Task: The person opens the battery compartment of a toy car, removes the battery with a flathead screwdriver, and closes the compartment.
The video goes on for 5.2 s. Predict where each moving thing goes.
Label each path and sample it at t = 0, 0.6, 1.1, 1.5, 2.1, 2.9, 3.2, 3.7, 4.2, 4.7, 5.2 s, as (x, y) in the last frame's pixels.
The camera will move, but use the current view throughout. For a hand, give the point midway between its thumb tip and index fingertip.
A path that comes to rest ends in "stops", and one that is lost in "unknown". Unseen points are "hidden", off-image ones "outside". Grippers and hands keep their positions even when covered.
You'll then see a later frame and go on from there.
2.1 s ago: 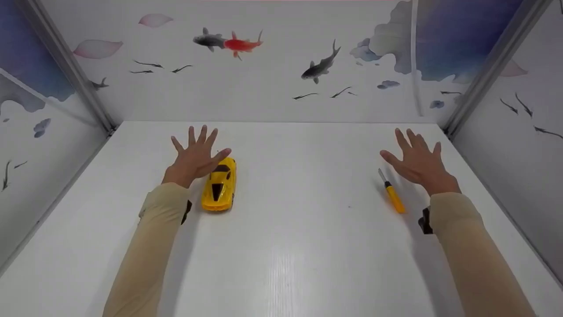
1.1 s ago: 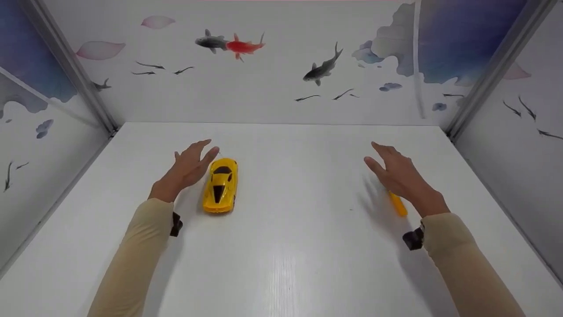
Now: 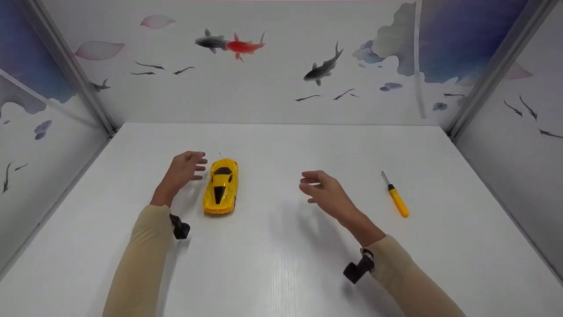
yellow toy car: (221, 187) (221, 187) (221, 187) (221, 187) (221, 190) (232, 185) (244, 184) (266, 181) (291, 181) (315, 176) (322, 179)
left hand: (210, 156) (213, 162) (217, 162) (221, 162) (221, 168) (219, 169) (226, 168) (241, 168) (264, 171) (283, 169) (291, 172)
right hand: (304, 181) (269, 195) (249, 201) (239, 202) (236, 203) (257, 194) (272, 192) (306, 181) (335, 173) (356, 166) (362, 169)

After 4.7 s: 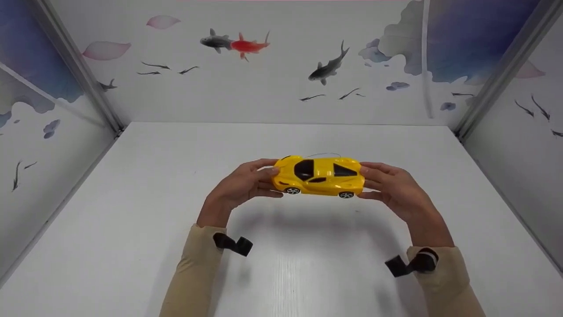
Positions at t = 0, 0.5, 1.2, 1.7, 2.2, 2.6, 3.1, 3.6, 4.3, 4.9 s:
yellow toy car: (318, 177) (326, 180) (324, 178) (326, 178) (330, 177) (332, 175) (329, 175) (328, 177) (327, 179) (326, 183)
left hand: (287, 169) (295, 173) (291, 171) (292, 171) (299, 176) (303, 184) (303, 184) (303, 184) (298, 174) (298, 183)
right hand: (361, 167) (367, 170) (364, 176) (363, 181) (366, 174) (369, 171) (369, 171) (368, 167) (365, 168) (360, 172)

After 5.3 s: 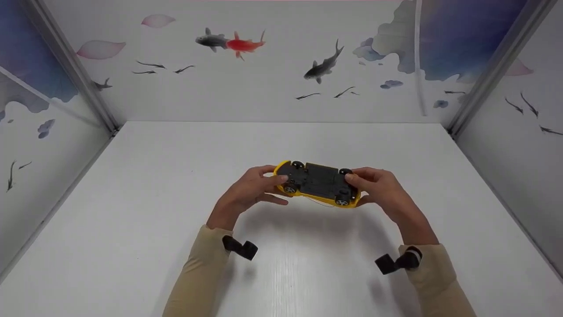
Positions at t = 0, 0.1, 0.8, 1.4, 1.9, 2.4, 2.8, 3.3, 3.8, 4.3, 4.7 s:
yellow toy car: (318, 183) (317, 185) (310, 187) (307, 189) (304, 190) (303, 192) (305, 198) (304, 204) (305, 207) stops
black battery cover: (320, 180) (319, 182) (311, 186) (307, 190) (304, 190) (303, 193) (304, 198) (304, 205) stops
left hand: (293, 177) (291, 174) (284, 169) (290, 165) (296, 168) (295, 171) (297, 176) (297, 183) stops
right hand: (348, 177) (345, 180) (333, 191) (323, 198) (320, 201) (319, 201) (324, 189) (316, 191) (315, 196) stops

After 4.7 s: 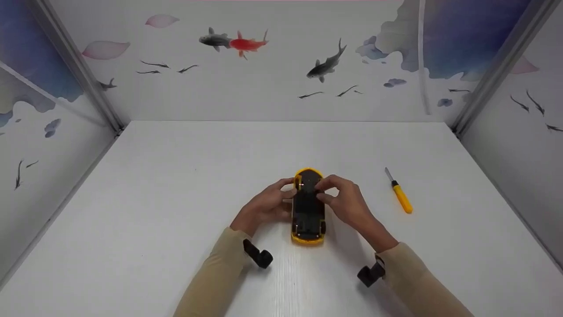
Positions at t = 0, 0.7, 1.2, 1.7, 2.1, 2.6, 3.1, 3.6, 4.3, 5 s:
black battery cover: (309, 202) (317, 181) (340, 167) (349, 170) (350, 179) stops
right hand: (321, 193) (330, 171) (352, 158) (362, 163) (362, 170) (361, 173) (360, 164) (354, 167) (391, 170) (406, 179)

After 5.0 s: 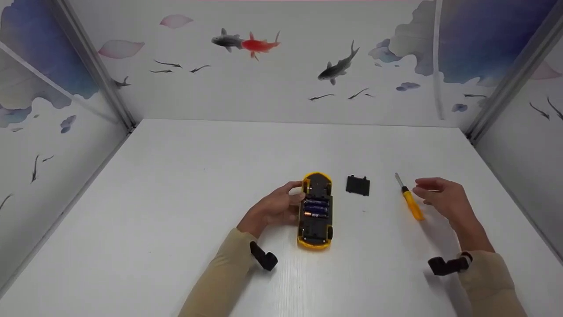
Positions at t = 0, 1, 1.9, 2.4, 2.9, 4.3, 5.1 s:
yellow-handled screwdriver: (411, 201) (410, 202) (410, 202) (405, 199) (400, 191) (371, 182) (356, 187)
left hand: (310, 189) (310, 192) (310, 203) stops
right hand: (417, 185) (411, 202) (411, 205) (414, 205) (406, 190) (376, 176) (359, 183)

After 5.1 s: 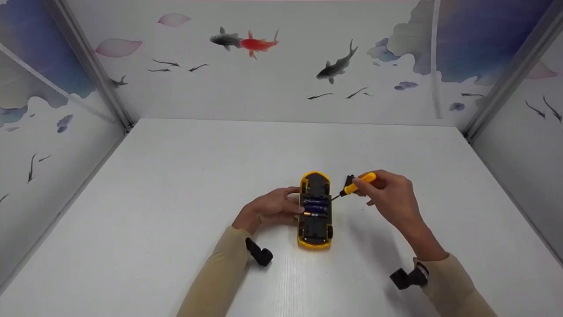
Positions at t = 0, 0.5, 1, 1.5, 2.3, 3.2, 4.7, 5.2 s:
right hand: (358, 182) (351, 185) (356, 186) (370, 185) (367, 181) (349, 183) (360, 178) (372, 187)

